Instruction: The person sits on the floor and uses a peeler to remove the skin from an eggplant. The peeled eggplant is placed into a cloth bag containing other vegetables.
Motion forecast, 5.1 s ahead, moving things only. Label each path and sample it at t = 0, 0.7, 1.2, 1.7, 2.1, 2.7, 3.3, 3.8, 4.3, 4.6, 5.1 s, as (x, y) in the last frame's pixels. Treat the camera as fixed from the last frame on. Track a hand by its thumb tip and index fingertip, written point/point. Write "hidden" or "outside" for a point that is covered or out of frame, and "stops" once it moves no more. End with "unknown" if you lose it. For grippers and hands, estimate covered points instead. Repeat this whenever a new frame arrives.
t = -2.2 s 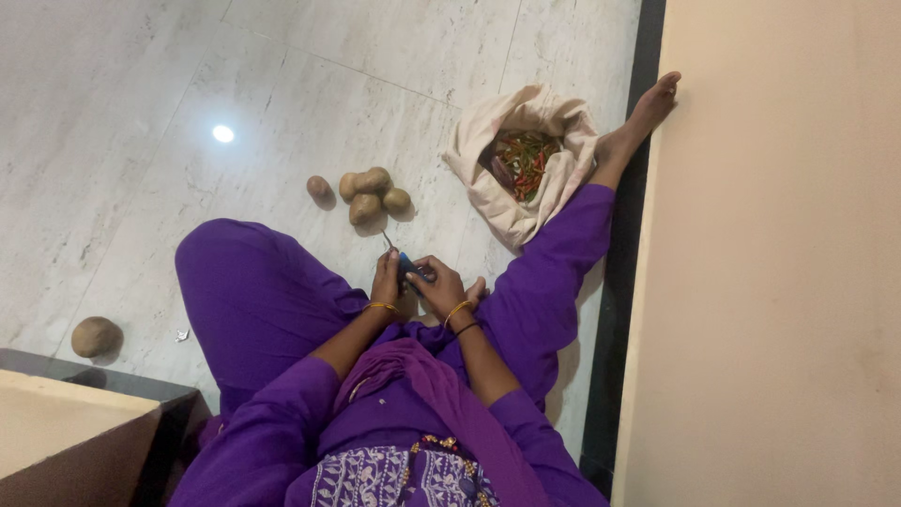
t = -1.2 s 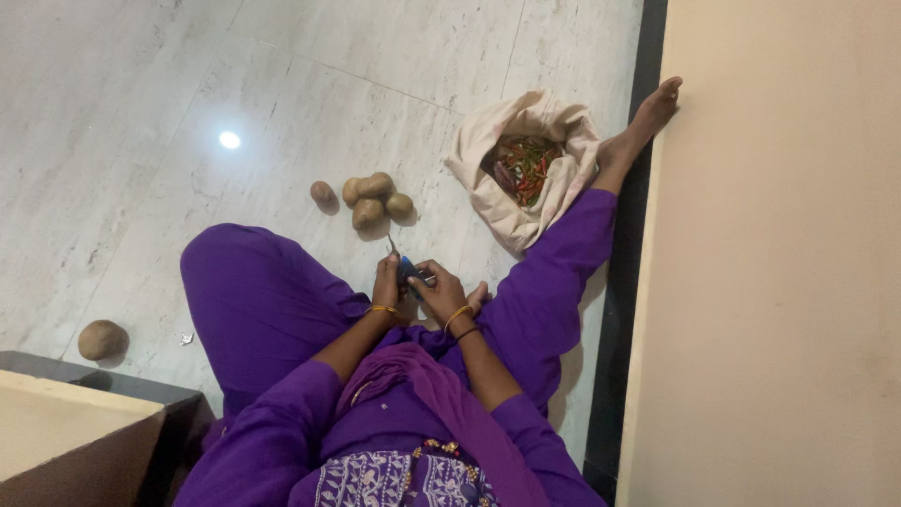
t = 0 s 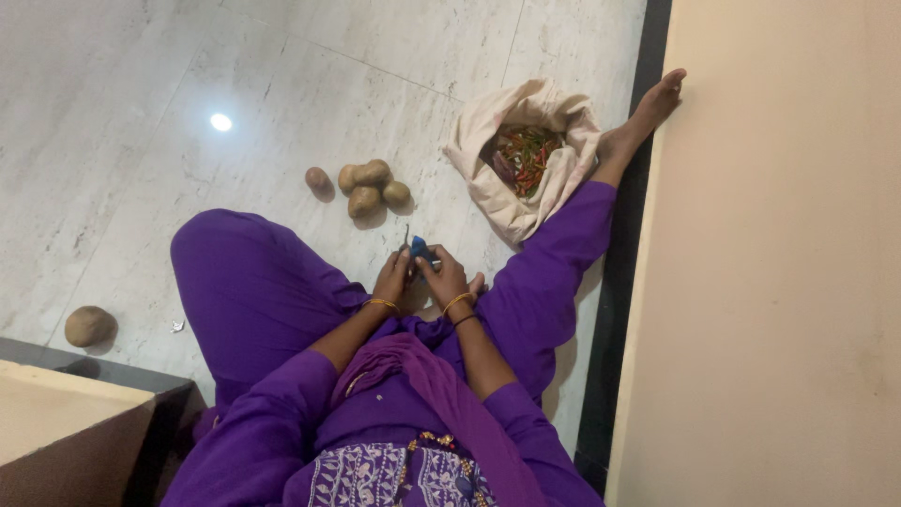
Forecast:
small purple eggplant with long stem: (405, 259) (413, 272) (415, 275) (415, 266) (398, 260) (400, 257) (404, 261) (395, 257) (401, 272) (412, 272) (404, 293)
blue peeler: (421, 251) (427, 255) (431, 254) (431, 251) (414, 264) (417, 262) (421, 257) (410, 268) (417, 262) (426, 250) (416, 275)
left hand: (405, 252)/(414, 254) (402, 255)/(418, 268) (412, 254)/(416, 274) (412, 258)/(419, 271) (398, 254)/(405, 260) (400, 253)/(406, 259) (404, 249)/(408, 258) (392, 247)/(398, 247) (391, 255)/(402, 262) (407, 250)/(412, 272) (399, 266)/(407, 280)
right hand: (419, 260)/(424, 253) (423, 264)/(431, 255) (428, 265)/(435, 257) (426, 262)/(433, 255) (411, 272)/(418, 260) (414, 272)/(420, 259) (418, 267)/(424, 254) (406, 278)/(413, 267) (414, 272)/(421, 260) (424, 259)/(430, 251) (414, 284)/(418, 272)

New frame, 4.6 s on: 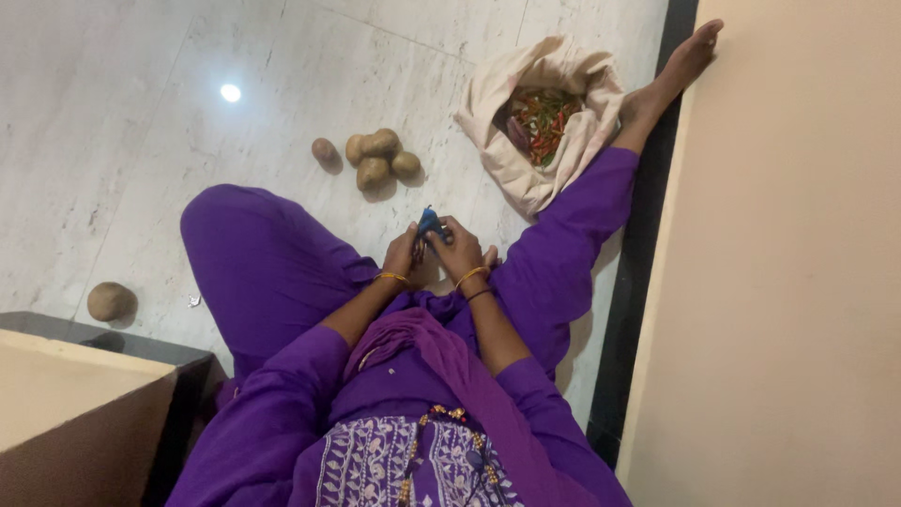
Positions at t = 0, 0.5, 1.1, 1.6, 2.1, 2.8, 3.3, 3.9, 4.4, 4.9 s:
small purple eggplant with long stem: (418, 246) (411, 268) (421, 257) (421, 254) (419, 251) (416, 255) (417, 253) (415, 243) (428, 223) (449, 166)
blue peeler: (431, 224) (421, 250) (433, 229) (433, 228) (433, 229) (431, 235) (433, 232) (439, 232) (438, 234) (459, 179)
left hand: (412, 224)/(419, 246) (404, 241)/(413, 255) (418, 232)/(424, 249) (415, 234)/(423, 249) (416, 234)/(423, 249) (412, 233)/(417, 255) (410, 234)/(420, 257) (405, 232)/(417, 242) (423, 240)/(413, 223) (429, 241)/(431, 233)
right hand: (429, 233)/(435, 224) (419, 259)/(423, 246) (429, 238)/(435, 228) (429, 237)/(436, 229) (429, 238)/(437, 230) (425, 245)/(433, 236) (426, 240)/(436, 232) (438, 239)/(436, 221) (425, 237)/(435, 219) (450, 178)/(461, 162)

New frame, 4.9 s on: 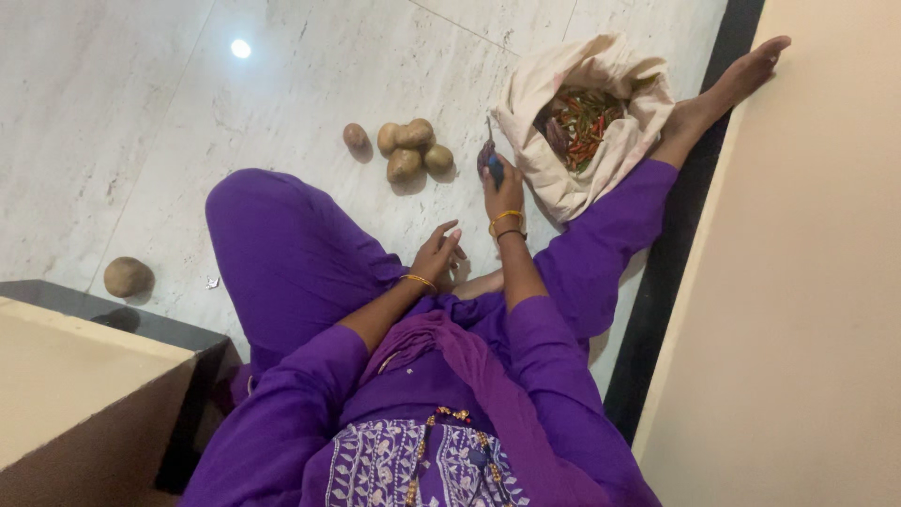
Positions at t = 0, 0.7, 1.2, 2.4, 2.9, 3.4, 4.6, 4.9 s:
small purple eggplant: (556, 135) (551, 143) (547, 147) (430, 240) (421, 228) stops
blue peeler: (494, 169) (542, 124) (549, 139) (444, 249) (439, 258) hidden hidden hidden
left hand: (456, 234)/(458, 224) (452, 233)/(460, 234) (458, 236)/(465, 238) (437, 225)/(439, 210) (431, 218)/(419, 199) (442, 223)/(437, 212) (443, 235)/(432, 208) (439, 225)/(423, 204)
right hand: (484, 167)/(499, 151) (550, 136)/(553, 116) (545, 152)/(564, 134) (475, 244)/(463, 227) (431, 272)/(441, 229) (435, 264)/(438, 249) (449, 267)/(454, 248) (472, 266)/(474, 254)

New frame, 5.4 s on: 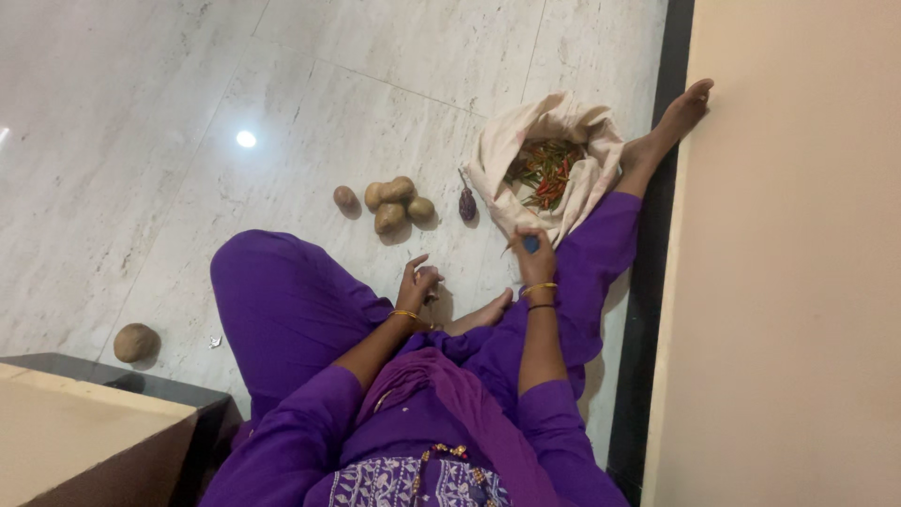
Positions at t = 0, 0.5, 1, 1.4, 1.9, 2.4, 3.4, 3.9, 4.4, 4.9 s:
blue peeler: (531, 244) (458, 268) (446, 275) (430, 284) (426, 289) (443, 276) (446, 271) (438, 279) (426, 289) (445, 274)
left hand: (433, 272)/(426, 258) (431, 267)/(427, 258) (422, 262)/(431, 275) (415, 252)/(426, 270) (404, 255)/(404, 264) (422, 260)/(429, 280) (420, 262)/(434, 277) (422, 257)/(432, 262) (402, 257)/(413, 267) (423, 257)/(433, 276)
right hand: (511, 236)/(521, 232) (448, 270)/(459, 247) (443, 278)/(439, 264) (435, 291)/(427, 274) (433, 298)/(423, 281) (446, 283)/(439, 267) (446, 275)/(443, 262) (443, 284)/(438, 268) (432, 297)/(424, 278) (447, 278)/(446, 264)

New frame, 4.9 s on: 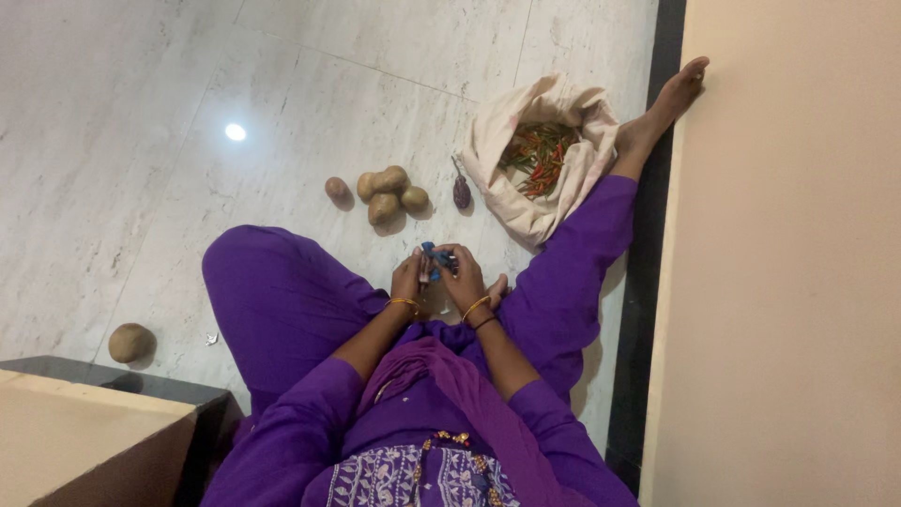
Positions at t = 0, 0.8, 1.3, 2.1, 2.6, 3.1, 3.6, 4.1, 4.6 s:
small purple eggplant: (424, 268) (415, 256) (426, 263) (415, 250) (420, 264) (421, 269) (411, 255) (414, 255) (432, 269)
blue peeler: (439, 261) (427, 273) (440, 258) (429, 267) (437, 257) (436, 264) (424, 271) (432, 267) (448, 253)
left hand: (417, 245)/(427, 264) (412, 244)/(416, 242) (421, 248)/(429, 247) (421, 252)/(408, 234) (420, 249)/(423, 247) (409, 242)/(421, 264) (401, 236)/(414, 247) (413, 247)/(418, 248) (433, 257)/(436, 256)
right hand: (441, 265)/(440, 251) (432, 281)/(426, 262) (441, 265)/(440, 250) (428, 271)/(430, 257) (437, 261)/(438, 251) (438, 266)/(436, 254) (432, 279)/(423, 263) (433, 272)/(430, 258) (445, 258)/(446, 247)

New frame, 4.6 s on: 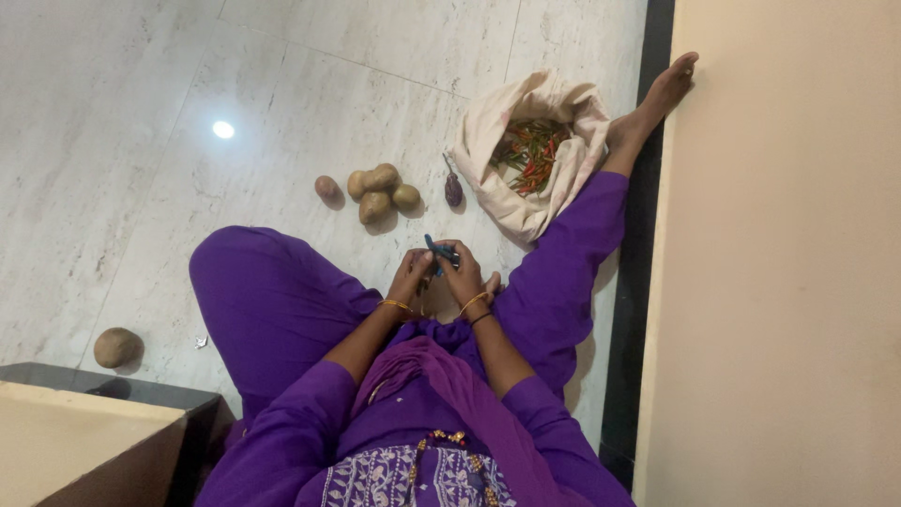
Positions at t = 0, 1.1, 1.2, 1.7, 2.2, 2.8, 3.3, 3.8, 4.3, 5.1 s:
small purple eggplant: (425, 269) (432, 270) (425, 271) (426, 273) (409, 258) (397, 260) (418, 267) (430, 269) (414, 264) (427, 264)
blue peeler: (441, 252) (449, 250) (438, 251) (444, 247) (422, 265) (413, 277) (434, 261) (446, 254) (427, 260) (444, 250)
left hand: (426, 256)/(429, 255) (425, 254)/(436, 272) (417, 243)/(428, 262) (427, 251)/(433, 261) (399, 242)/(412, 250) (387, 244)/(397, 252) (412, 247)/(421, 265) (422, 255)/(425, 277) (402, 248)/(413, 258) (420, 247)/(431, 265)
right hand: (438, 257)/(439, 247) (442, 255)/(447, 245) (437, 259)/(440, 246) (435, 252)/(442, 237) (420, 271)/(420, 257) (423, 284)/(414, 262) (435, 266)/(432, 252) (444, 258)/(444, 245) (425, 266)/(426, 253) (439, 255)/(442, 244)

